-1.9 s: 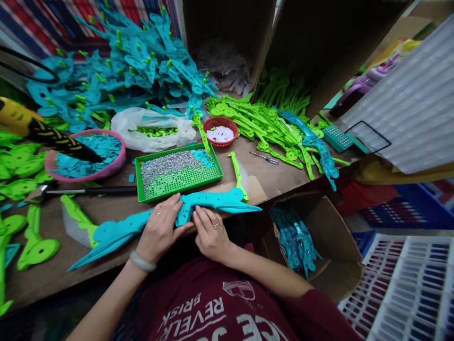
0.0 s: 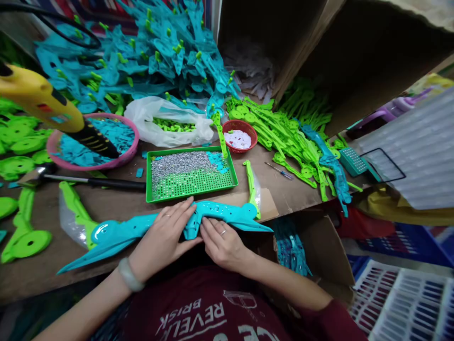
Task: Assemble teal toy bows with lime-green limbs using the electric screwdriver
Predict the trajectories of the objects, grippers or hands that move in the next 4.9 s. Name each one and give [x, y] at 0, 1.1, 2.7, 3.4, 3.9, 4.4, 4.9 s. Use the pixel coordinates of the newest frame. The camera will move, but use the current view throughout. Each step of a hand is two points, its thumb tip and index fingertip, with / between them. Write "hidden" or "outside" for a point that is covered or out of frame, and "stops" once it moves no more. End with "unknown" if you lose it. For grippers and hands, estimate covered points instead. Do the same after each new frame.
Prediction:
yellow electric screwdriver: [58, 112] [58, 112] [58, 112] [58, 112] outside [181, 133] [183, 136]
left hand: [200, 235]/[199, 205] [196, 242]/[205, 214] [203, 216]/[202, 207] [220, 226]/[214, 209] [217, 241]/[216, 210] [214, 222]/[212, 200] [212, 222]/[212, 200]
right hand: [205, 239]/[200, 226] [204, 245]/[197, 232] [225, 224]/[231, 207] [216, 139]/[211, 121] [47, 70]/[43, 69] [174, 152]/[184, 141] [169, 155]/[184, 146]

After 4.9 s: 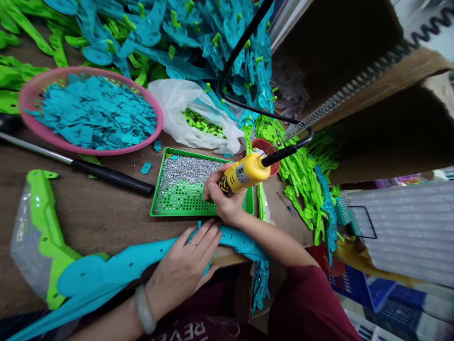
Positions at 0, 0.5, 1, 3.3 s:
yellow electric screwdriver: [240, 176] [317, 257] [296, 254] [297, 168]
left hand: [217, 258]/[223, 232] [206, 261]/[222, 239] [214, 262]/[223, 239] [214, 281]/[219, 250]
right hand: [204, 181]/[218, 170] [276, 248]/[288, 233] [253, 255]/[257, 229] [255, 187]/[264, 173]

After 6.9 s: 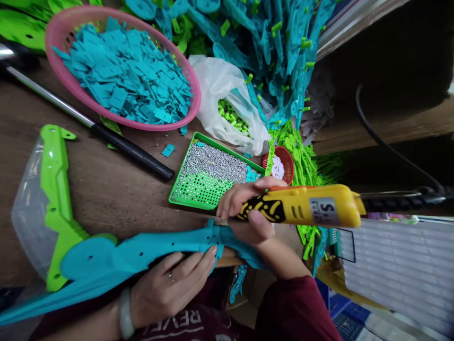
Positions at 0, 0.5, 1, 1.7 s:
yellow electric screwdriver: [294, 206] [267, 193] [324, 326] [301, 207]
left hand: [201, 275]/[216, 261] [202, 272]/[217, 257] [205, 266]/[213, 245] [216, 265]/[222, 243]
right hand: [243, 210]/[254, 185] [225, 198]/[236, 181] [268, 325]/[289, 286] [234, 225]/[231, 192]

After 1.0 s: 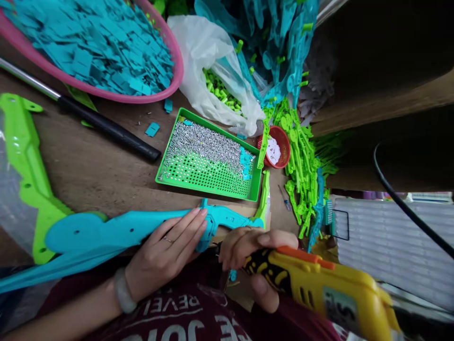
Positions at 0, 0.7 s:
teal toy bow with lime-green limbs: [204, 224] [214, 220]
yellow electric screwdriver: [312, 284] [294, 174]
left hand: [201, 243]/[208, 223] [212, 242]/[218, 221]
right hand: [257, 287]/[278, 250] [222, 194]/[220, 165]

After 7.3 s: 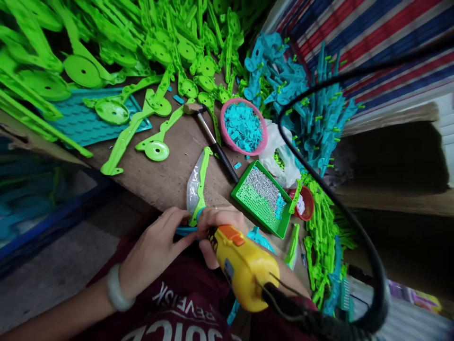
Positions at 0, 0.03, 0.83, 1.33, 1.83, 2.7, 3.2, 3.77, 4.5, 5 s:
teal toy bow with lime-green limbs: [245, 237] [246, 236] [243, 249] [249, 253] [243, 237] [246, 238] [243, 239] [237, 245] [234, 256] [236, 259]
yellow electric screwdriver: [237, 263] [237, 263] [409, 185] stops
hammer with black grip: [214, 144] [214, 144] [214, 144] [214, 144] [214, 144] [237, 173] [236, 217] [265, 254] [317, 278] [322, 338]
left hand: [194, 226]/[192, 222] [194, 227]/[192, 222] [250, 262]/[248, 242] [253, 263]/[255, 245] [260, 253]/[263, 233] [260, 263]/[268, 254] [256, 260]/[265, 251] [242, 263]/[252, 255] [258, 290]/[270, 284] [263, 295]/[266, 285]

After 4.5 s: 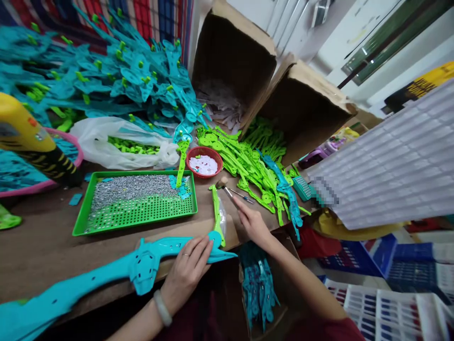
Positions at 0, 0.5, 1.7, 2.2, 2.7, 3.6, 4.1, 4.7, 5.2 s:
teal toy bow with lime-green limbs: [144, 263] [143, 265] [130, 277] [130, 256] [96, 274] [123, 262] [136, 256] [153, 255] [144, 256]
hammer with black grip: [235, 200] [235, 252] [215, 203] stops
left hand: [207, 258]/[213, 242] [208, 258]/[208, 247] [205, 258]/[208, 259] outside outside unknown
right hand: [239, 213]/[234, 198] [246, 273]/[237, 248] [226, 240]/[222, 230] [206, 230]/[193, 215] outside [206, 154]/[211, 158] [203, 150]/[202, 151] [205, 152]/[203, 153] [192, 218]/[189, 220]

